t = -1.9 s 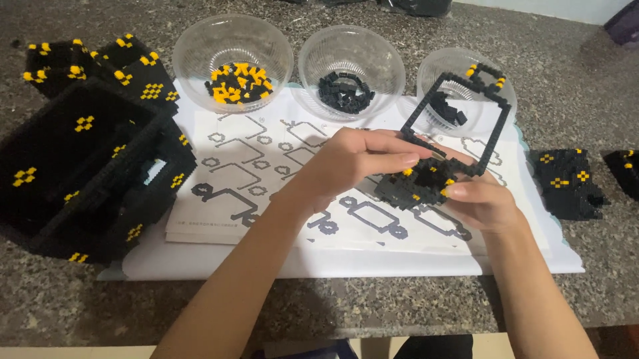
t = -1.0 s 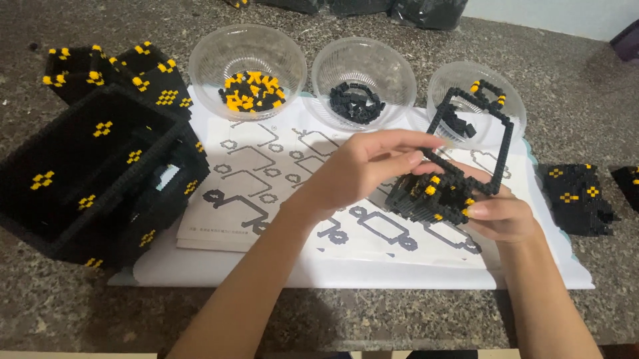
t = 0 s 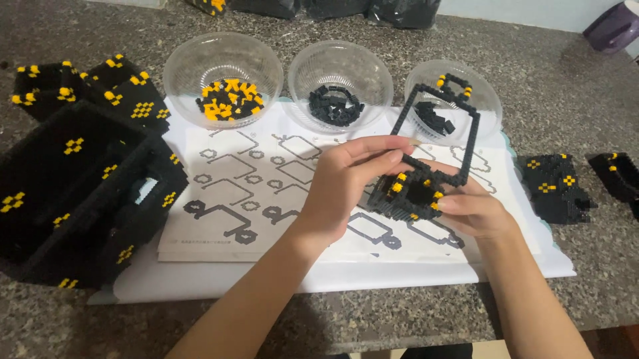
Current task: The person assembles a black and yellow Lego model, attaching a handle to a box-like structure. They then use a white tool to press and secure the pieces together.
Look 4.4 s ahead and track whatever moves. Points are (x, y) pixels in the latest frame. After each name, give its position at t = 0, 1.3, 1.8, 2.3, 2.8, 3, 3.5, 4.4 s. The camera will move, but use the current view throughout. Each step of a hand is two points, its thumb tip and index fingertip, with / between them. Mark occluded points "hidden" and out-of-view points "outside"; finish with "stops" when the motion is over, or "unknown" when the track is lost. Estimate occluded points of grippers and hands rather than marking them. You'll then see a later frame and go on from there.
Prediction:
black rectangular brick frame with two handles: (434, 135) (425, 138) (420, 156) (426, 160) (435, 155) (446, 152) (446, 111) (471, 86)
small black and yellow brick tube: (404, 195) (409, 202) (408, 216) (394, 261) (385, 249) (382, 231) (385, 220) (385, 220)
left hand: (399, 155)/(410, 145) (396, 145)/(400, 125) (389, 144)/(400, 132) (396, 146)/(408, 130) (403, 150)/(416, 138) (411, 156)/(423, 142) (410, 148)/(420, 136) (408, 148)/(411, 127)
right hand: (441, 206)/(399, 161) (434, 185)/(389, 163) (435, 199)/(394, 169) (374, 252)/(366, 231) (374, 202)/(369, 192) (383, 195)/(376, 179) (487, 194)/(426, 144) (438, 171)/(426, 141)

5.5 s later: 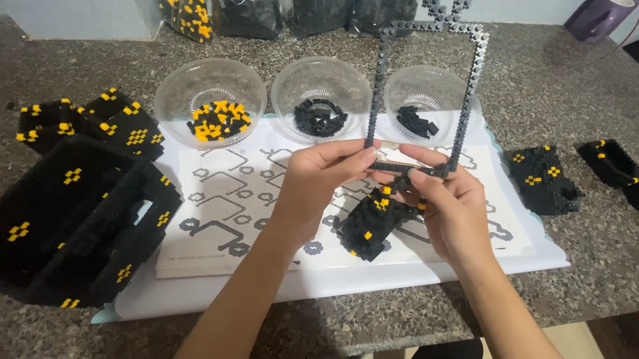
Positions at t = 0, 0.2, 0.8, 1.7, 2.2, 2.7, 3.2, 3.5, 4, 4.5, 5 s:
black rectangular brick frame with two handles: (425, 98) (425, 98) (427, 98) (414, 97) (359, 67) (364, 64) (368, 66) (372, 70) (403, 120) (93, 229) outside
small black and yellow brick tube: (370, 225) (370, 225) (370, 225) (370, 225) (372, 234) (563, 134) (615, 171) (605, 177) (588, 178) (597, 194) (597, 194)
left hand: (375, 150)/(376, 142) (378, 151)/(378, 141) (375, 152)/(377, 142) (376, 151)/(375, 142) (328, 139)/(336, 120) (327, 139)/(339, 119) (328, 137)/(339, 121) (330, 141)/(340, 124) (331, 152)/(340, 173) outside outside
right hand: (409, 173)/(399, 146) (410, 175)/(399, 146) (416, 177)/(407, 148) (433, 167)/(403, 159) (370, 278)/(342, 217) (557, 98)/(538, 130) (599, 131)/(617, 152) (577, 151)/(596, 172) (566, 153)/(596, 167) (252, 236)/(230, 156) (89, 236)/(72, 154)

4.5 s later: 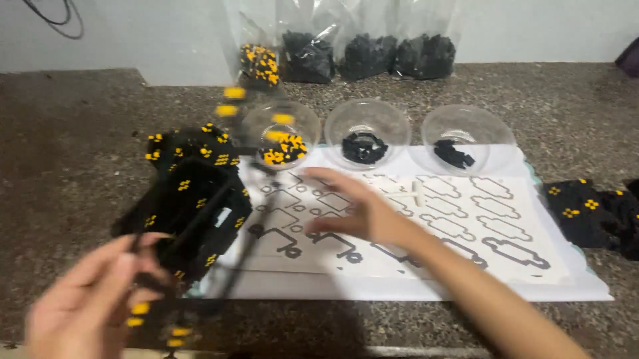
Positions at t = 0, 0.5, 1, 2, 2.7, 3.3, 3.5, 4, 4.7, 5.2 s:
black rectangular brick frame with two handles: (205, 219) (142, 224) (214, 189) (309, 199) (319, 200) (321, 200) (322, 201) (317, 198) (301, 198) (304, 197)
large black brick box with yellow flowers: (188, 219) (181, 224) (237, 221) (308, 212) stops
left hand: (130, 266)/(134, 240) (70, 249)/(85, 228) (139, 184)/(158, 170) (301, 174)/(290, 151) (339, 256)/(323, 162) (343, 258)/(325, 167) (342, 263)/(328, 167) (317, 245)/(310, 160) (268, 249)/(270, 164) (275, 248)/(271, 164)
right hand: (311, 234)/(301, 172) (206, 222)/(193, 168) (264, 225)/(266, 157) (332, 236)/(343, 151) (326, 249)/(317, 185) (326, 249)/(313, 179) (327, 252)/(317, 178) (346, 226)/(342, 150) (333, 225)/(337, 150) (333, 232)/(338, 150)

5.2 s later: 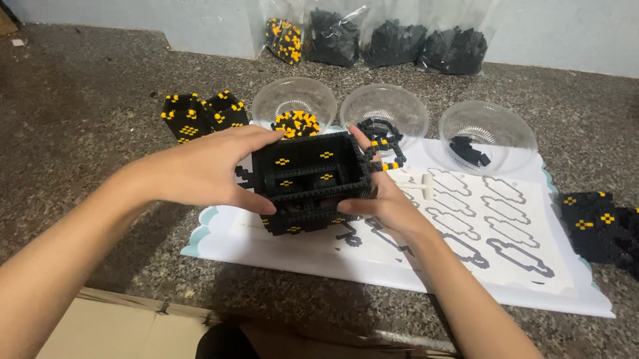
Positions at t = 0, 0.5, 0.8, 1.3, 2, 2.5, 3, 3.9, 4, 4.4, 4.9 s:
black rectangular brick frame with two handles: (310, 168) (309, 166) (309, 167) (309, 167) (260, 187) (256, 185) (250, 188) (252, 185) (249, 186) stops
large black brick box with yellow flowers: (310, 184) (309, 184) (309, 185) (310, 182) (264, 198) (260, 196) (254, 199) (254, 186) (252, 187) (248, 200) (251, 197)
small white mallet: (419, 185) (419, 185) (419, 185) (419, 185) (419, 185) (419, 185) (410, 190) (475, 210) stops
left hand: (274, 213)/(281, 131) (260, 214)/(262, 108) (249, 213)/(238, 113) (252, 218)/(210, 134) (218, 230)/(192, 153) (211, 222)/(178, 155) (213, 220)/(179, 156) (247, 190)/(210, 153) (242, 194)/(206, 156) (209, 227)/(186, 169) (203, 224)/(194, 169)
right hand: (335, 206)/(351, 125) (344, 186)/(348, 129) (342, 191)/(346, 129) (347, 188)/(352, 131) (300, 212)/(314, 146) (296, 233)/(316, 146) (419, 193)/(411, 185) (400, 173)/(385, 163) (400, 175)/(384, 161) (383, 156)/(376, 143) (452, 122)/(441, 124)

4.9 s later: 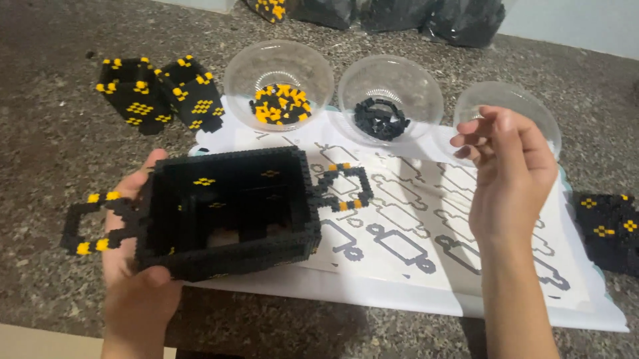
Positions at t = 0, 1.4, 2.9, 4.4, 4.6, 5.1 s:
black rectangular brick frame with two handles: (226, 204) (225, 205) (230, 197) (175, 211) (175, 210) (112, 204)
large black brick box with yellow flowers: (230, 215) (217, 214) (247, 208) (214, 209) stops
left hand: (159, 268)/(144, 176) (166, 269)/(143, 178) (151, 270)/(150, 170) (105, 286)/(82, 171) (97, 283)/(87, 170) (77, 262)/(67, 162)
right hand: (502, 117)/(483, 117) (479, 120)/(466, 125) (398, 182)/(363, 148) (317, 235)/(327, 185) (318, 235)/(324, 188) (292, 261)/(347, 179)

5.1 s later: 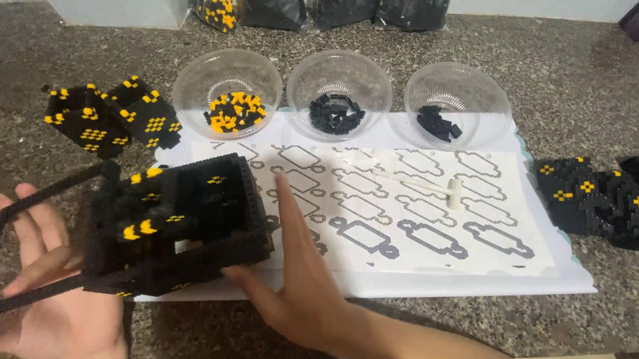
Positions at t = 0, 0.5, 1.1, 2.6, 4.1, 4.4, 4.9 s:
black rectangular brick frame with two handles: (45, 237) (53, 245) (71, 241) (62, 243) (136, 213) (145, 215) (138, 201)
left hand: outside outside/(1, 198) outside/(2, 199) outside/(9, 198) (65, 293)/(68, 181) (102, 280)/(77, 182) (90, 274)/(60, 160)
right hand: (233, 271)/(284, 182) (226, 276)/(251, 195) (213, 299)/(245, 194) (210, 309)/(243, 200) (301, 192)/(282, 157) (303, 189)/(292, 159) (313, 180)/(300, 149)

